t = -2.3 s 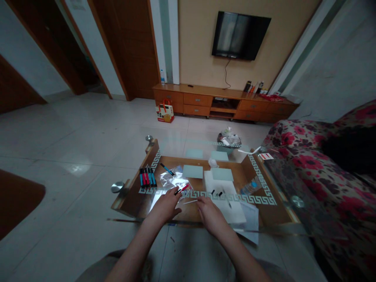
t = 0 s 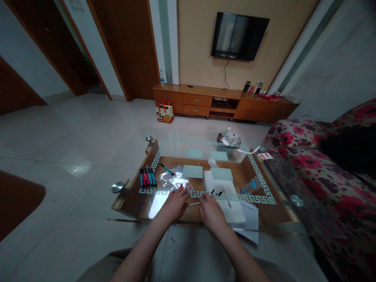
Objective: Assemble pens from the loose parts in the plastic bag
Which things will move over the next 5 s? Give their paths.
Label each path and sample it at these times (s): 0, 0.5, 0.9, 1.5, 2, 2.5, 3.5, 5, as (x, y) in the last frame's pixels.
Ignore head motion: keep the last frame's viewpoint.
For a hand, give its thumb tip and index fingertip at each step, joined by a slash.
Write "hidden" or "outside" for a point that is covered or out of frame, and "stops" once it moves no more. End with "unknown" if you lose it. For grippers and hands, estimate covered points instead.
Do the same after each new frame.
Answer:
red pen barrel: (182, 186) (182, 186) (182, 186) hidden hidden hidden (179, 189) (189, 183)
left hand: (186, 204)/(192, 195) (186, 203)/(192, 195) (186, 201)/(191, 197) (192, 197)/(198, 197) (192, 198)/(197, 198) (192, 199)/(197, 199) (173, 194)/(178, 194) (190, 188)/(192, 184)
right hand: (203, 208)/(198, 199) (202, 207)/(198, 200) (203, 206)/(198, 204) (202, 196)/(198, 194) (200, 197)/(198, 194) (200, 197)/(197, 195) (203, 194)/(201, 192) (205, 195)/(200, 189)

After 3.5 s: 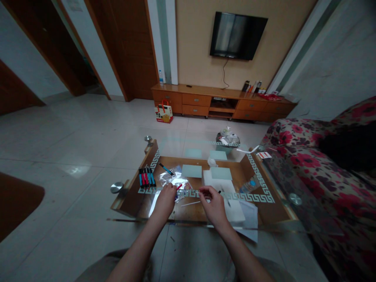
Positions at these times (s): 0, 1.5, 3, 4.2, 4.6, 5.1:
red pen barrel: (178, 188) (187, 182) (181, 175) (180, 175) (182, 176) (193, 189)
thin white pen refill: (191, 204) (191, 204) (194, 205) (197, 186) (195, 190) (215, 182)
left hand: (171, 193)/(177, 193) (189, 188)/(191, 183) (184, 182)/(185, 176) (184, 182)/(185, 177) (186, 183)/(186, 179) (193, 195)/(194, 191)
right hand: (202, 193)/(200, 191) (203, 194)/(198, 188) (204, 210)/(200, 209) (200, 199)/(193, 196) (201, 192)/(198, 189) (221, 181)/(219, 179)

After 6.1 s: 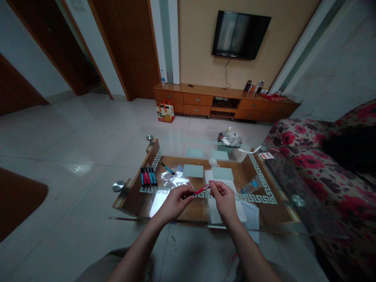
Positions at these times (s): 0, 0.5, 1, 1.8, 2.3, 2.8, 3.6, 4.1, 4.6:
red pen barrel: (196, 193) (197, 194) (196, 201) (193, 217) (189, 211) (193, 211) (189, 208) stops
thin white pen refill: (207, 187) (206, 189) (202, 195) (196, 201) (189, 192) (191, 191) (189, 188) stops
left hand: (195, 197)/(197, 194) (194, 198)/(197, 195) (196, 207)/(200, 201) (196, 212)/(202, 206) (192, 201)/(193, 195) (194, 199)/(196, 194) (193, 194)/(194, 191) stops
right hand: (212, 185)/(209, 183) (210, 186)/(209, 189) (204, 190)/(204, 194) (195, 204)/(194, 210) (197, 201)/(198, 211) (204, 200)/(201, 201) (200, 209)/(193, 196) (199, 206)/(192, 196) (203, 204)/(198, 205)

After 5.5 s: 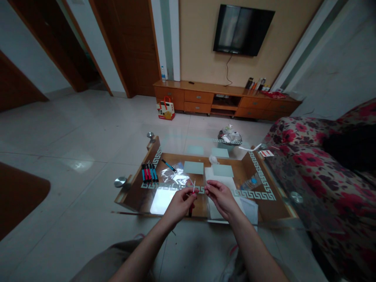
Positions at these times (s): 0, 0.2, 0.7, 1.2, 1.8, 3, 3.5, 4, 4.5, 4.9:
red pen barrel: (192, 206) (192, 203) (194, 199) (195, 198) (194, 199) (195, 204) (195, 204) (195, 204) (194, 205) (195, 201)
left hand: (197, 195)/(199, 192) (198, 196)/(201, 193) (198, 197)/(202, 195) (198, 198)/(202, 193) (199, 198)/(200, 185) (199, 195)/(197, 184) (199, 195)/(197, 186) (199, 195)/(197, 187) (200, 196)/(198, 188) (200, 199)/(201, 192)
right hand: (209, 186)/(208, 182) (210, 184)/(210, 182) (208, 183)/(208, 181) (207, 185)/(207, 182) (203, 188)/(208, 181) (227, 189)/(223, 185) (220, 195)/(215, 190) (219, 196)/(211, 186) (218, 190)/(212, 183) (217, 182)/(215, 177)

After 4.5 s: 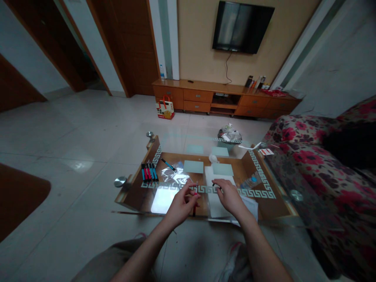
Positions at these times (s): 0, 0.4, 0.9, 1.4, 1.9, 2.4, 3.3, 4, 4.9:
black pen grip section: (214, 185) (212, 185) (210, 184) (210, 186) (205, 190) (204, 191) (204, 196) stops
left hand: (200, 195)/(198, 187) (200, 198)/(201, 192) (201, 198)/(203, 194) (201, 198)/(204, 195) (200, 198)/(202, 192) (199, 197)/(200, 195) (201, 199)/(201, 197) stops
right hand: (218, 189)/(212, 183) (217, 181)/(215, 176) (216, 180)/(214, 178) (214, 183)/(212, 179) (210, 188)/(209, 185) (209, 190)/(208, 188) (207, 191)/(209, 196) (208, 192)/(210, 200) (207, 196)/(207, 196)

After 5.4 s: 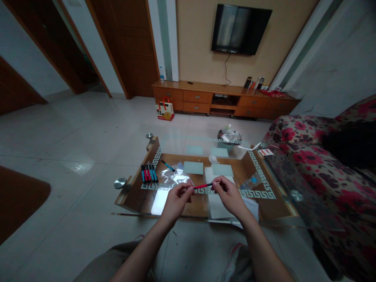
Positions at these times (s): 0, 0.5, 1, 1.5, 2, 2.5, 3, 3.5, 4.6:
red pen barrel: (198, 187) (196, 186) (196, 183) (190, 181) (189, 179) (190, 183) (190, 183) (191, 185) (193, 187)
black pen grip section: (209, 185) (208, 186) (208, 179) (201, 176) (200, 174) (202, 180) (202, 182) (202, 183) (203, 187)
small black pen cap: hidden hidden hidden (219, 189) (222, 184) (213, 180) (211, 181) (209, 184) (208, 187)
left hand: (193, 189)/(194, 188) (191, 188)/(190, 185) (189, 187)/(191, 183) (186, 184)/(186, 181) (184, 183)/(185, 180) (184, 184)/(185, 182) (184, 185)/(185, 182) (184, 185)/(187, 185) (188, 187)/(189, 187)
right hand: (214, 183)/(213, 186) (213, 185)/(211, 190) (223, 177)/(218, 179) (223, 194)/(217, 186) (225, 186)/(221, 182) (218, 180)/(218, 176) (215, 182)/(215, 180) (213, 184)/(214, 181) (206, 190)/(207, 184)

